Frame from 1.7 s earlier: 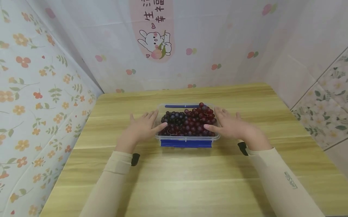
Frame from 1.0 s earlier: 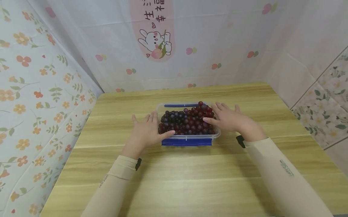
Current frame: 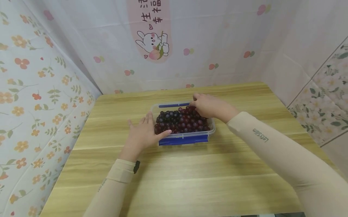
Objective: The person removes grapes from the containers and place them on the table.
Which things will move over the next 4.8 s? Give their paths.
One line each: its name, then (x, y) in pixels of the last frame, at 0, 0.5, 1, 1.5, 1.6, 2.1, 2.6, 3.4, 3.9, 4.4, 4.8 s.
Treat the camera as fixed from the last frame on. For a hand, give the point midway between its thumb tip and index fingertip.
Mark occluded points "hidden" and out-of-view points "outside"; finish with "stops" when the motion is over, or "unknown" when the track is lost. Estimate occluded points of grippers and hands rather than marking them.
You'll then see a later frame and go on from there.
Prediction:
small red grape bunch: (194, 112) (194, 112) (194, 111) (199, 109) (200, 107) (214, 89) (224, 97) (226, 105) (224, 104) (222, 104) (221, 104)
right hand: (196, 108) (198, 109) (200, 109) (204, 102) (205, 100) (217, 80) (229, 90) (231, 99) (227, 99) (225, 104) (224, 104)

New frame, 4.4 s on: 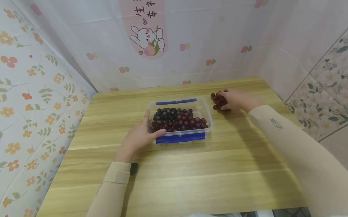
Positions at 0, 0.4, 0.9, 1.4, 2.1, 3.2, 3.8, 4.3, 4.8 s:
small red grape bunch: (220, 101) (219, 101) (219, 100) (222, 101) hidden (229, 103) stops
large red grape bunch: (191, 122) (191, 122) (191, 122) (191, 122) (191, 122) (184, 124) (184, 124) (185, 122) (188, 119)
right hand: (222, 101) (221, 101) (220, 102) (220, 98) (185, 113) (183, 124) (183, 125) (184, 123) (184, 118)

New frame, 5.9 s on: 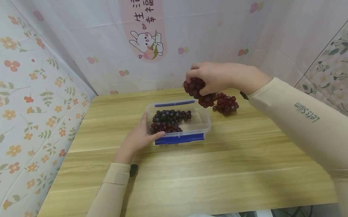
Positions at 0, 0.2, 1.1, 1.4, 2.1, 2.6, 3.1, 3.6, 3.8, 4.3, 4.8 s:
large red grape bunch: (200, 92) (206, 91) (220, 88) (226, 86) (243, 83) (258, 90) (260, 98) (256, 95) (254, 96) (253, 99) (257, 99)
right hand: (197, 89) (202, 87) (216, 82) (222, 80) (245, 76) (262, 83) (262, 92) (255, 99) (253, 101) (253, 95) (252, 83)

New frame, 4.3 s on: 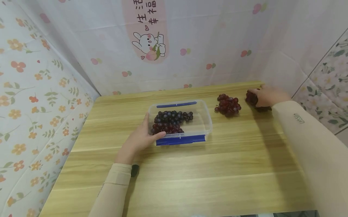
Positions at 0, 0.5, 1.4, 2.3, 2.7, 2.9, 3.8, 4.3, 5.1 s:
black grape bunch: (171, 117) (171, 117) (171, 117) (171, 117) (164, 120) (164, 120) (165, 120) (165, 120) (170, 117)
right hand: (256, 97) (255, 84) (204, 98) (166, 115) (167, 117) (168, 118) (169, 120) (169, 120) (172, 116)

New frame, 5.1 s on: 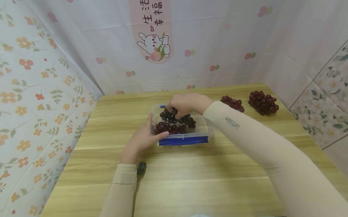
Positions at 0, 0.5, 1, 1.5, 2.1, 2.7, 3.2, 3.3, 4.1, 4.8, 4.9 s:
black grape bunch: (175, 117) (175, 109) (187, 101) (216, 107) (239, 126) (246, 140) (247, 145) (247, 144) (244, 145) (243, 146) (241, 147)
right hand: (176, 117) (175, 106) (191, 98) (219, 103) (240, 124) (248, 137) (246, 136) (246, 136) (246, 143) (241, 142) (238, 146)

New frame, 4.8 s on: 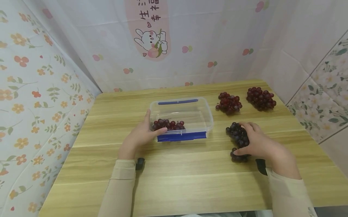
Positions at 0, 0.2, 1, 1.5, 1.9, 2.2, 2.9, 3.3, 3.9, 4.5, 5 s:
black grape bunch: (239, 140) (238, 142) (237, 143) (240, 158) stops
right hand: (238, 138) (236, 142) (236, 144) (224, 123) (202, 114) (185, 114) (164, 129) (163, 127) (166, 128) (169, 128) (169, 128)

